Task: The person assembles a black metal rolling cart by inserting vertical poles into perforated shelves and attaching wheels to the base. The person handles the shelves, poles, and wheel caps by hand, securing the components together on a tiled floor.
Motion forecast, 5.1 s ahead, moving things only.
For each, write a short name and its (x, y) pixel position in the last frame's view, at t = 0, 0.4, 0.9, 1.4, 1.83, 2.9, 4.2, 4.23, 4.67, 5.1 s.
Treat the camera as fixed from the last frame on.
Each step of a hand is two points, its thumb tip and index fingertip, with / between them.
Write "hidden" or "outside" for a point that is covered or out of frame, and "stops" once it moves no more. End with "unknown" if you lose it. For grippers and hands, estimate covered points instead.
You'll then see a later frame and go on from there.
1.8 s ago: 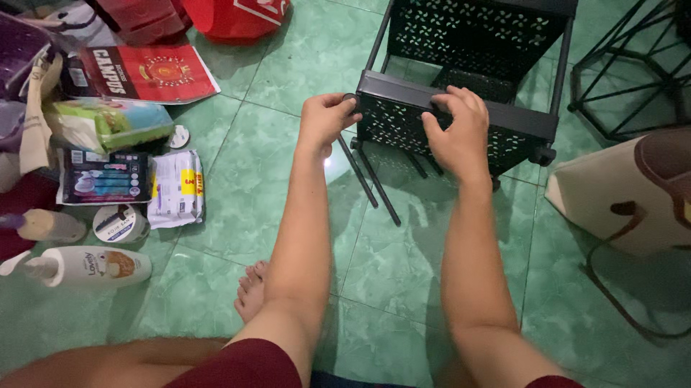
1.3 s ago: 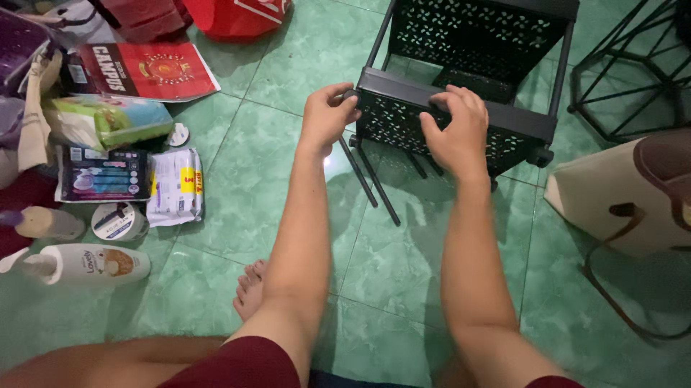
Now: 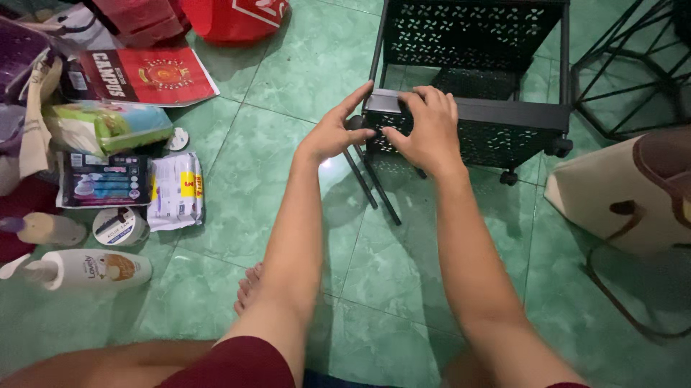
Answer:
black caster wheel: (559, 147) (559, 147) (559, 147) (559, 147) (559, 147) (573, 139) (555, 143) (557, 142) (555, 145) (562, 143)
left hand: (367, 140)/(370, 86) (362, 143)/(375, 89) (367, 140)/(375, 90) (367, 140)/(374, 91) (372, 122)/(365, 88) (382, 129)/(362, 98) (339, 107)/(354, 103) (338, 106)/(353, 103) (360, 110)/(356, 107) (362, 120)/(357, 107)
right hand: (387, 133)/(402, 97) (389, 133)/(402, 97) (389, 132)/(403, 98) (394, 126)/(405, 99) (496, 91)/(498, 85) (546, 133)/(586, 115) (562, 131)/(561, 119) (564, 131)/(562, 118) (527, 147)/(568, 113) (571, 138)/(579, 113)

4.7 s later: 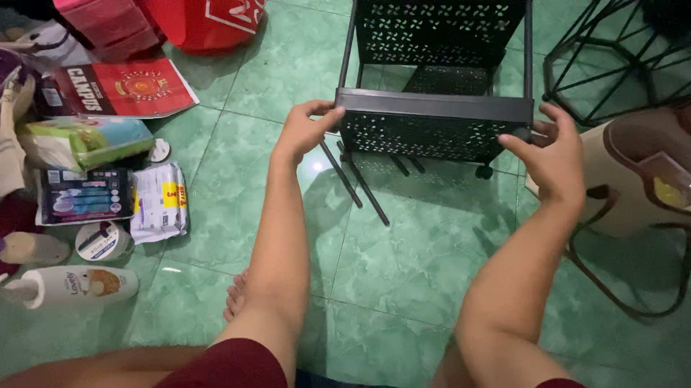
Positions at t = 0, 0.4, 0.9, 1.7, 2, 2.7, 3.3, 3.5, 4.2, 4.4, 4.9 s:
black metal rolling cart: (435, 84) (437, 82) (435, 79) (434, 79) (433, 79) (433, 77) (429, 73) (427, 72) (415, 72) stops
black caster wheel: (333, 122) (335, 119) (330, 120) (338, 123) (329, 121) (325, 118) (326, 114) (325, 113) (313, 105) stops
black caster wheel: (523, 135) (530, 133) (535, 129) (531, 125) (537, 122) (542, 120) (542, 108) (540, 107) (520, 109) stops
left hand: (341, 110)/(337, 108) (343, 120)/(338, 107) (344, 124)/(334, 108) (324, 122)/(335, 109) (323, 128)/(334, 107) (345, 122)/(339, 116) (343, 117)/(334, 110) (347, 115)/(333, 109) (333, 102)/(316, 103) (331, 103)/(314, 105) (332, 104)/(315, 109)
right hand: (505, 140)/(542, 105) (546, 129)/(553, 104) (513, 137)/(545, 103) (547, 123)/(543, 103) (539, 131)/(542, 104) (524, 123)/(543, 99) (521, 98)/(540, 95) (522, 96)/(540, 96) (507, 103)/(521, 98) (507, 102)/(521, 99) (508, 101)/(515, 100)

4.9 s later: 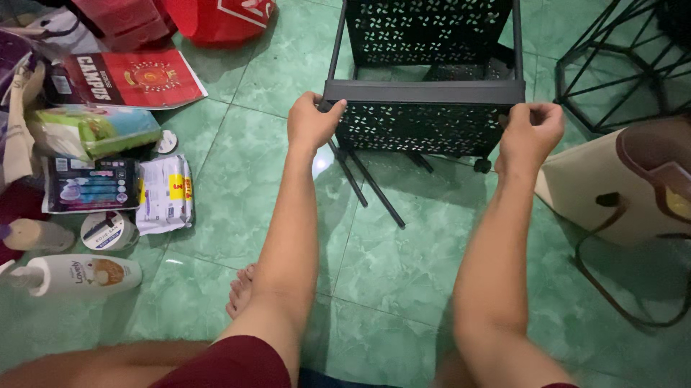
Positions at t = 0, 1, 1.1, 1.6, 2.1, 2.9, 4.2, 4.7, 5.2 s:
black metal rolling cart: (426, 75) (426, 76) (426, 75) (425, 76) (433, 68) (426, 60) stops
black caster wheel: (324, 106) (323, 106) (324, 106) (324, 105) (342, 104) hidden hidden hidden hidden
black caster wheel: (534, 116) (532, 118) (530, 118) (530, 120) (494, 98) (432, 105) (424, 102) (421, 109) (417, 122)
left hand: (343, 104)/(325, 108) (343, 103)/(323, 107) (344, 103)/(323, 106) (342, 103)/(322, 106) (358, 102)/(341, 111) (434, 118)/(441, 85) (400, 114)/(403, 93) (399, 117)/(400, 98) (389, 127)/(393, 110)
right hand: (520, 106)/(527, 105) (517, 107)/(527, 106) (518, 106)/(528, 105) (518, 107)/(523, 110) (479, 97)/(492, 92) (429, 121)/(437, 96) (451, 116)/(452, 70) (457, 117)/(458, 66) (454, 122)/(466, 64)

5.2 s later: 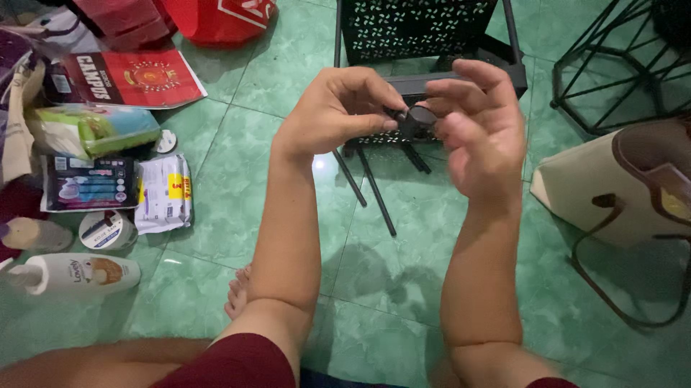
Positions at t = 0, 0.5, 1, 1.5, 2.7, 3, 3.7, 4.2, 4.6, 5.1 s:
black caster wheel: (417, 122) (397, 130) (415, 110) (445, 114) (434, 96) (446, 106) (438, 111) (434, 102) (432, 91) (421, 97)
left hand: (389, 127)/(392, 109) (375, 118)/(379, 114) (399, 98)/(409, 84) (435, 94)/(428, 97) (419, 111)/(423, 84) (421, 122)/(426, 101) (416, 115)/(418, 96) (412, 107)/(411, 85) (407, 90)/(408, 77) (399, 84)/(400, 72)
right hand: (453, 122)/(466, 64) (428, 123)/(429, 87) (410, 120)/(423, 90) (484, 86)/(441, 98) (429, 117)/(456, 81) (436, 102)/(443, 93) (466, 86)/(428, 91) (444, 106)/(442, 78) (468, 97)/(450, 66) (465, 98)/(431, 116)

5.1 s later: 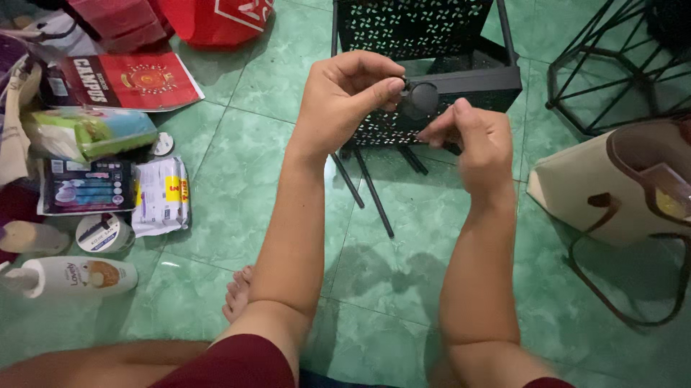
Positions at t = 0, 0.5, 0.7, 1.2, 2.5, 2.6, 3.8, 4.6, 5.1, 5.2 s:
black metal rolling cart: (424, 59) (424, 59) (424, 59) (424, 59) (424, 59) (424, 59) (424, 59) (445, 62) (435, 54) (435, 48)
black caster wheel: (420, 98) (420, 94) (417, 102) (415, 93) (428, 80) (421, 73) (512, 66) (544, 114) (533, 114) (528, 118)
left hand: (397, 85)/(398, 73) (396, 83)/(395, 73) (396, 85)/(397, 73) (392, 82)/(392, 72) (398, 76)/(399, 68) (392, 72)/(393, 64) (491, 28)/(502, 14) (487, 111)/(489, 67) (510, 90)/(513, 38) (508, 91)/(512, 40)
right hand: (464, 99)/(430, 116) (464, 98)/(431, 118) (464, 101)/(448, 71) (472, 100)/(431, 109) (467, 103)/(439, 116) (462, 100)/(431, 135) (503, 72)/(508, 62) (556, 105)/(547, 109) (531, 104)/(531, 107) (527, 107)/(524, 112)

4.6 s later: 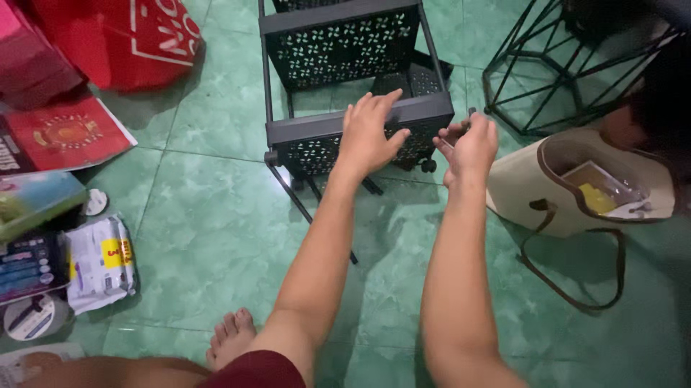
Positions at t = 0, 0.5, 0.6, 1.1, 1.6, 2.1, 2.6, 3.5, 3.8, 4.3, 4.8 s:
black metal rolling cart: (354, 86) (341, 82) (338, 75) (333, 81) (315, 87) (308, 86) (305, 88) (304, 97) stops
black caster wheel: (464, 125) (455, 125) (450, 130) (437, 124) (418, 127) (398, 126) (403, 127) (403, 127) (409, 126) (421, 125) (418, 126)
left hand: (405, 134)/(396, 90) (425, 107)/(413, 55) (423, 109)/(413, 57) (411, 108)/(404, 59) (385, 123)/(383, 85) (383, 118)/(375, 83) (381, 122)/(371, 83) (384, 112)/(391, 101) (399, 144)/(410, 119) (413, 144)/(420, 124) (412, 138)/(416, 119)
right hand: (473, 114)/(466, 119) (449, 116)/(452, 117) (446, 120)/(446, 124) (452, 116)/(439, 106) (409, 121)/(416, 109) (399, 129)/(406, 122) (401, 123)/(409, 117) (393, 144)/(414, 118) (399, 139)/(424, 110) (406, 141)/(436, 108) (405, 136)/(429, 108)

